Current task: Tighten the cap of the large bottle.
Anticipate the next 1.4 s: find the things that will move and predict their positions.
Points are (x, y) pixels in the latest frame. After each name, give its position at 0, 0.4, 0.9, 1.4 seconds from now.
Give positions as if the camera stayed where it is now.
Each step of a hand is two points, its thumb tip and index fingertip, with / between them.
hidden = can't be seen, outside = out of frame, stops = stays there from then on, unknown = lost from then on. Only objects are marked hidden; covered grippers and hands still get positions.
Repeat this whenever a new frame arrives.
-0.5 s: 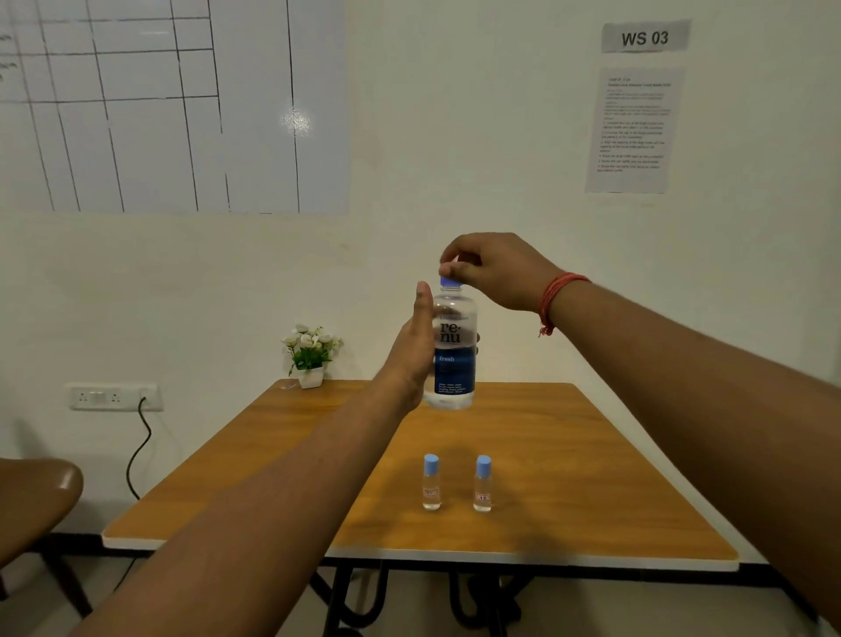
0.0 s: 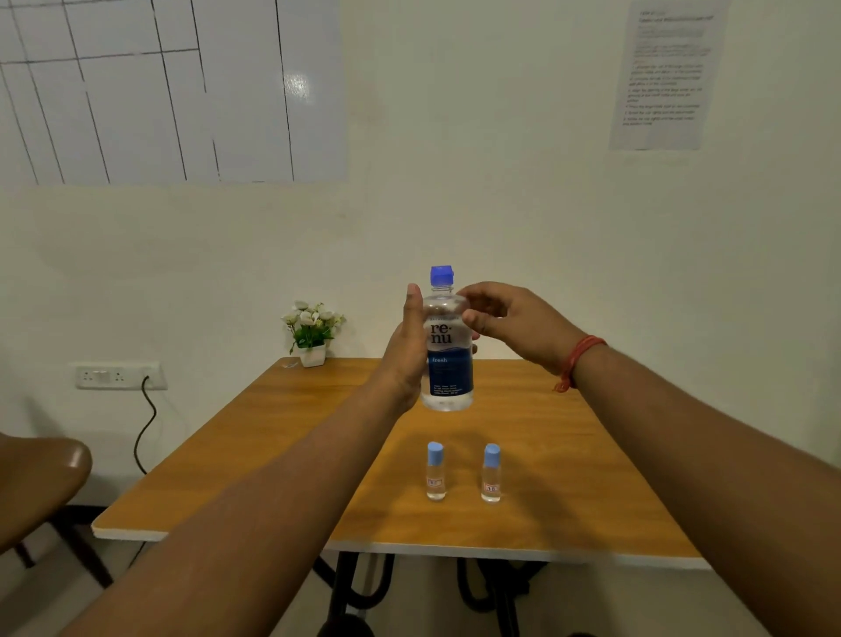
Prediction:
large clear renu bottle with blue cap and label: (447, 345) (450, 355) (457, 389) (458, 401)
left hand: (413, 287)/(460, 302) (426, 306)/(457, 320) (444, 354)/(459, 365) (444, 367)/(458, 373)
right hand: (464, 312)/(454, 294) (462, 330)/(459, 311) (468, 376)/(467, 353) (468, 390)/(468, 366)

